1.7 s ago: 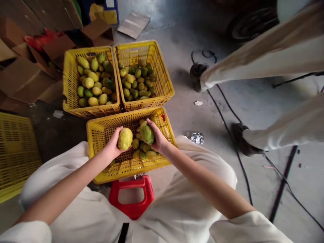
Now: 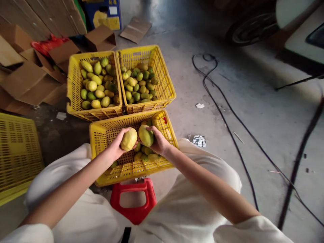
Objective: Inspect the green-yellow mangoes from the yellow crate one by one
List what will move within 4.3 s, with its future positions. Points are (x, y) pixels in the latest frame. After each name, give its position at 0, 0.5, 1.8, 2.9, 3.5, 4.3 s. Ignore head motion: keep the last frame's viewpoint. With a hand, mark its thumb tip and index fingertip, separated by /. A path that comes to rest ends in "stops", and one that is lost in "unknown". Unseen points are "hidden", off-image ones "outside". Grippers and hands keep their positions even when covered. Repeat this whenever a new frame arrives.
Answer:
right hand: (142, 126)/(143, 128) (141, 128)/(140, 131) (143, 124)/(142, 127) (142, 126)/(141, 127) (149, 124)/(144, 124) (147, 124)/(145, 126)

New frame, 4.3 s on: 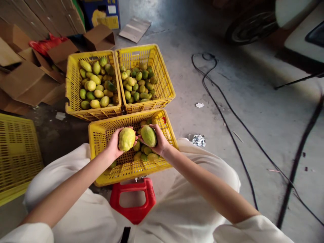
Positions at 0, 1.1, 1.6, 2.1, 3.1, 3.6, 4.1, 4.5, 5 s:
left hand: (125, 129)/(132, 125) (128, 128)/(128, 129) (126, 127)/(128, 129) (126, 128)/(128, 130) (131, 129)/(130, 130) (126, 129)/(127, 130) (126, 131)/(130, 131) stops
right hand: (146, 124)/(144, 126) (149, 123)/(145, 123) (145, 121)/(146, 125) (146, 123)/(147, 125) (145, 123)/(146, 125) (145, 124)/(143, 128) (139, 126)/(141, 129) (143, 124)/(143, 128) (139, 126)/(142, 130)

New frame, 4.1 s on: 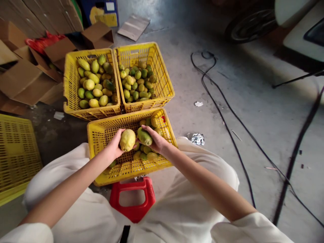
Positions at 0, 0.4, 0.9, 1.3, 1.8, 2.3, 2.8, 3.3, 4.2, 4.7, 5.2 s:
left hand: (126, 130)/(130, 130) (130, 130)/(130, 131) (126, 129)/(130, 130) (127, 127)/(130, 129) (127, 129)/(128, 131) (132, 129)/(130, 130) (126, 128)/(130, 129) (132, 128)/(131, 129) (128, 127)/(130, 130) (124, 129)/(128, 131) (133, 132)/(133, 133)

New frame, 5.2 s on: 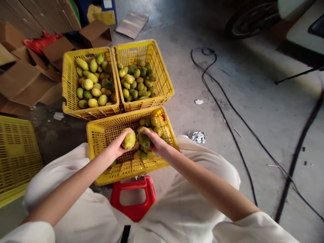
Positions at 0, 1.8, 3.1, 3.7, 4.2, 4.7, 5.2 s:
green mango with a yellow patch: (144, 138) (144, 136) (145, 134) (145, 133) (145, 131) (143, 132) (143, 133)
left hand: (132, 131)/(133, 132) (130, 126)/(130, 130) (131, 124)/(129, 126) (136, 129)/(130, 129) (130, 126)/(129, 126) (132, 125)/(130, 126) (137, 129)/(132, 129)

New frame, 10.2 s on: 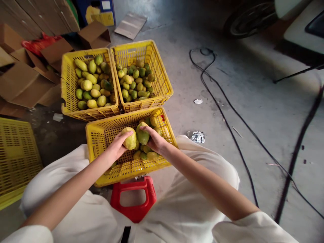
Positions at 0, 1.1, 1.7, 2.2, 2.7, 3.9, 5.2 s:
left hand: (134, 131)/(130, 131) (136, 130)/(132, 132) (134, 130)/(131, 133) (135, 131)/(133, 132) (131, 128)/(131, 129) (125, 125)/(126, 126) (130, 123)/(129, 126)

